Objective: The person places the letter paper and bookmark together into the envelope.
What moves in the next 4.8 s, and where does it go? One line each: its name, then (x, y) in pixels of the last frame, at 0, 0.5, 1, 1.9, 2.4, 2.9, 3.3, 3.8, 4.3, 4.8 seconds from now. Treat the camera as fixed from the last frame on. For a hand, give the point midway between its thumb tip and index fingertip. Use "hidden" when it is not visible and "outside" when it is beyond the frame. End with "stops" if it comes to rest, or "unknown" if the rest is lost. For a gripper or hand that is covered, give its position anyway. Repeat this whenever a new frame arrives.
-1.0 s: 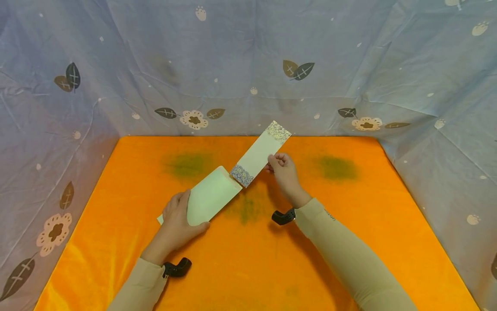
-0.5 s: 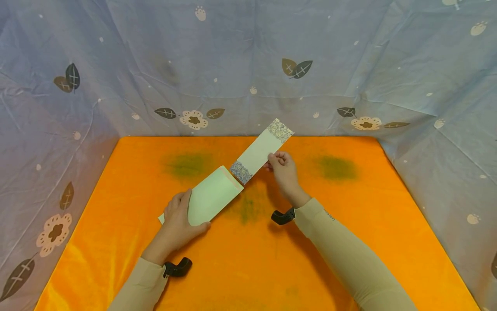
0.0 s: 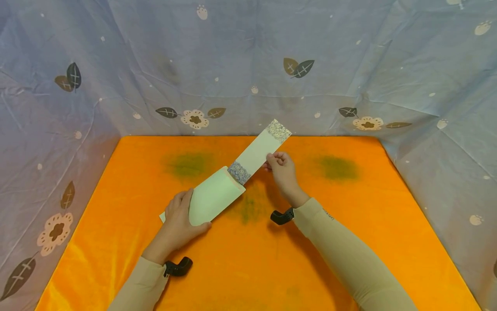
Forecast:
folded patterned letter paper with bookmark: (259, 153) (260, 152) (261, 154) (254, 162) (251, 165) (249, 165) (248, 166) (246, 167) (245, 169) (243, 172)
right hand: (270, 155) (271, 156) (271, 155) (276, 153) (274, 156) (269, 158) (262, 163) (259, 166) (259, 167) (255, 172)

